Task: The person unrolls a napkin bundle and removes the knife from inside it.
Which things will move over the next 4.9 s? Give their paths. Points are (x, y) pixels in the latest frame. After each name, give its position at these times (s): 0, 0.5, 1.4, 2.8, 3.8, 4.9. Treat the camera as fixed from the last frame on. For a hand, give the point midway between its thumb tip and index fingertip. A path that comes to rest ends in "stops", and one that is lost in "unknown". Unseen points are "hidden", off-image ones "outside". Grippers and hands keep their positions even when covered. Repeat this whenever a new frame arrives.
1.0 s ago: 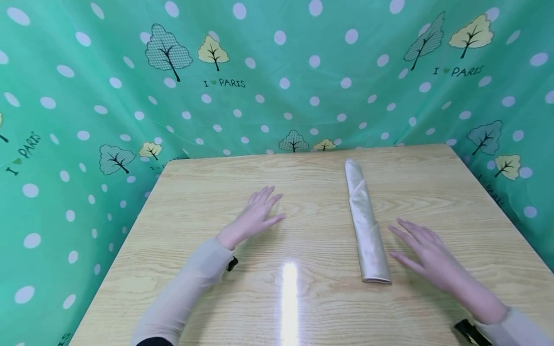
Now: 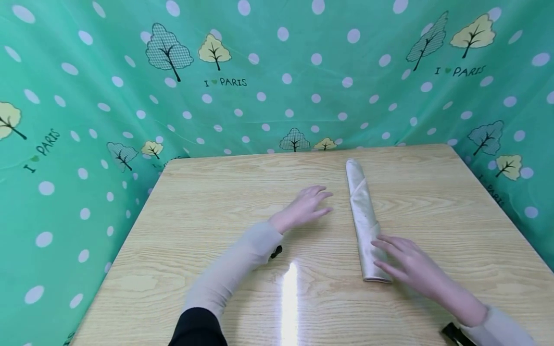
left hand: (330, 202) (349, 205) (367, 216) (367, 223) (367, 223) unknown
right hand: (374, 255) (370, 261) (369, 268) (366, 276) (372, 274) (393, 256)

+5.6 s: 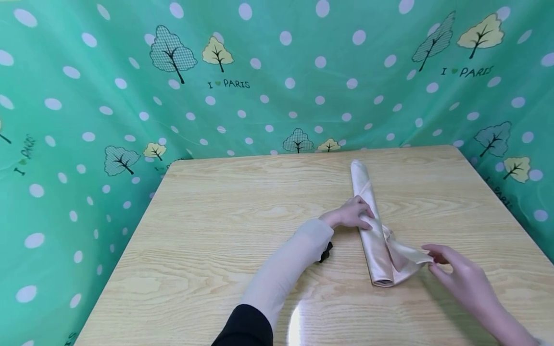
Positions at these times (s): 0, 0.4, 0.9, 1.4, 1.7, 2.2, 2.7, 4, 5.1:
right hand: (425, 256) (434, 257) (440, 271) (440, 275) (433, 270) (418, 275) (405, 280) stops

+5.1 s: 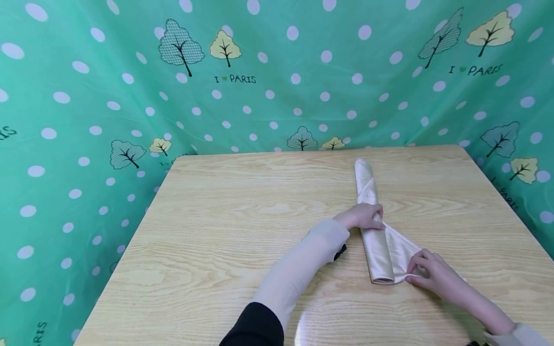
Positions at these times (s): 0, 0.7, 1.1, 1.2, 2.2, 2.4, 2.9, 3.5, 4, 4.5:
left hand: (382, 224) (376, 220) (371, 218) (369, 217) (348, 221) (347, 221) (349, 218) (365, 222) stops

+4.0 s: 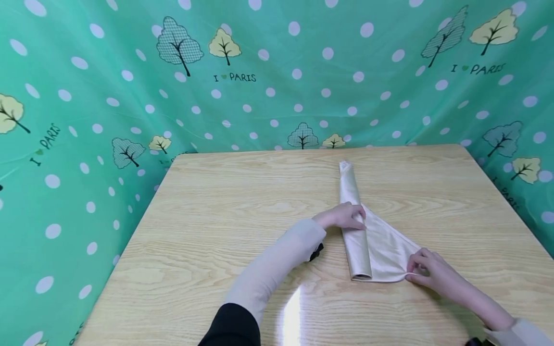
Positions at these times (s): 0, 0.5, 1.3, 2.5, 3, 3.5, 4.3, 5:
beige satin napkin: (369, 237) (368, 237) (368, 237) (366, 236) (364, 236) (362, 235) (359, 235) (358, 234)
left hand: (364, 225) (363, 225) (360, 222) (352, 217) (344, 215) (334, 213) (325, 215) (324, 214)

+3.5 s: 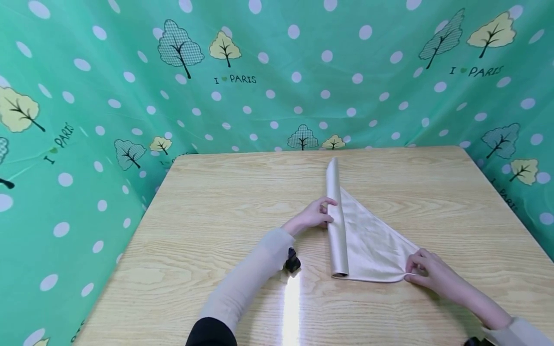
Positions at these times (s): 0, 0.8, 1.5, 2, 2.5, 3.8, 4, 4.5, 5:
beige satin napkin: (361, 235) (358, 236) (356, 235) (356, 235) (356, 235) (354, 234) (353, 234) (351, 234) (349, 234)
left hand: (334, 213) (325, 216) (323, 215) (338, 214) (340, 222) (334, 219) (333, 218) (325, 216) (318, 212)

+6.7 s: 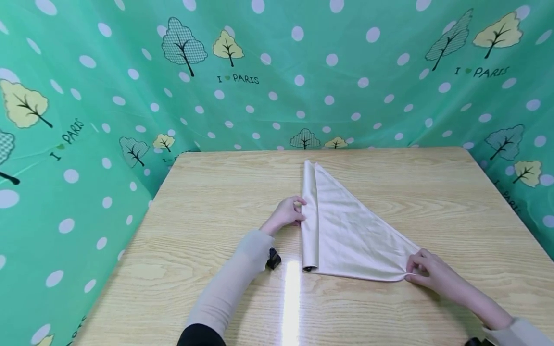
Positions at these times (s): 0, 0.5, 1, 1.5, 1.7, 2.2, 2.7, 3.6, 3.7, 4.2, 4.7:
left hand: (303, 212) (314, 209) (319, 217) (317, 217) (316, 217) (312, 215) (308, 215) (294, 210) (292, 210) (287, 210) (285, 210)

